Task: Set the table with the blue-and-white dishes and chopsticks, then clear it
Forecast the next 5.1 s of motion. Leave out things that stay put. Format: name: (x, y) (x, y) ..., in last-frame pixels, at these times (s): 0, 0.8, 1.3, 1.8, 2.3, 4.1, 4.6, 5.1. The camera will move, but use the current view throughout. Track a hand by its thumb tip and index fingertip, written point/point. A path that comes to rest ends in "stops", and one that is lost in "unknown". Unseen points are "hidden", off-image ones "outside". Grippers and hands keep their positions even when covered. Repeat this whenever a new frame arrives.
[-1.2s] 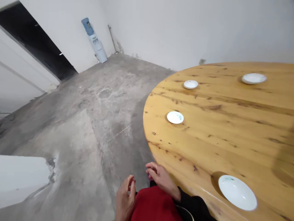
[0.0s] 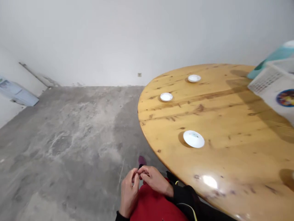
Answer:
small white saucer: (166, 97) (166, 97) (166, 97) (166, 97) (166, 97) (197, 73) (199, 71) hidden
small white saucer: (194, 79) (194, 79) (194, 79) (194, 79) (194, 79) (194, 79) (198, 73) hidden
left hand: (137, 174)/(139, 170) (114, 119)/(116, 121) (124, 107)/(127, 109) (140, 96)/(141, 99) (161, 91)/(160, 93) (192, 69)/(194, 70) (196, 69)/(194, 71) unknown
right hand: (141, 175)/(138, 176) (123, 121)/(121, 121) (126, 112)/(125, 113) (140, 102)/(139, 104) (148, 104)/(148, 108) unknown

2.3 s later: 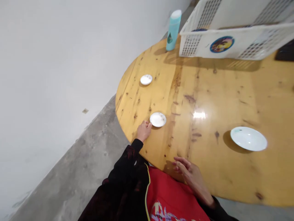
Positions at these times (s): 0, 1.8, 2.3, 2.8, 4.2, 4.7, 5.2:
small white saucer: (158, 120) (147, 79) (145, 76) hidden (291, 204) (258, 140) (238, 135)
small white saucer: (146, 79) (146, 79) (145, 79) hidden (289, 206) (256, 142) hidden
small white saucer: (249, 139) (249, 139) (249, 139) (249, 139) (249, 139) (249, 139) (240, 136)
left hand: (150, 123)/(149, 123) (139, 79)/(139, 78) (142, 77)/(140, 79) unknown

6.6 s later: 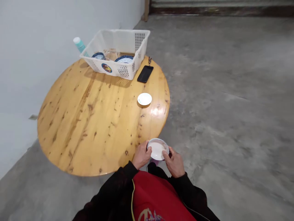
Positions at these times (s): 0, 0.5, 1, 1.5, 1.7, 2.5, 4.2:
small white saucer: (158, 149) (170, 136) (153, 103) (146, 101) (145, 100) (141, 100) (176, 56)
small white saucer: (158, 150) (171, 137) (153, 104) hidden hidden hidden hidden
small white saucer: (145, 99) (145, 99) (145, 99) (146, 101) (145, 101) (142, 100) (177, 55)
left hand: (150, 147)/(153, 147) (163, 135)/(164, 138) (147, 104)/(147, 104) (141, 102)/(139, 101) (139, 102)/(137, 100) (139, 99)/(137, 102) (168, 56)/(173, 62)
right hand: (164, 151)/(162, 149) (176, 136)/(173, 137) (158, 101)/(157, 102) (150, 99)/(149, 98) (149, 98)/(148, 97) (146, 100)/(146, 101) (179, 53)/(175, 62)

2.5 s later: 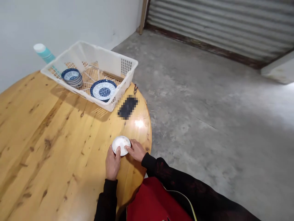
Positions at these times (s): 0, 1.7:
small white saucer: (121, 145) (166, 110)
small white saucer: (121, 147) (167, 111)
left hand: (118, 147)/(116, 145) (157, 111)/(161, 116)
right hand: (126, 147)/(126, 145) (169, 109)/(163, 112)

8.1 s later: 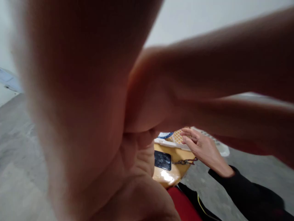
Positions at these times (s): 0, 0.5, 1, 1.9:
right hand: (184, 137)/(180, 132) (189, 144)/(186, 139) (182, 158)/(181, 150) (162, 177)/(161, 171)

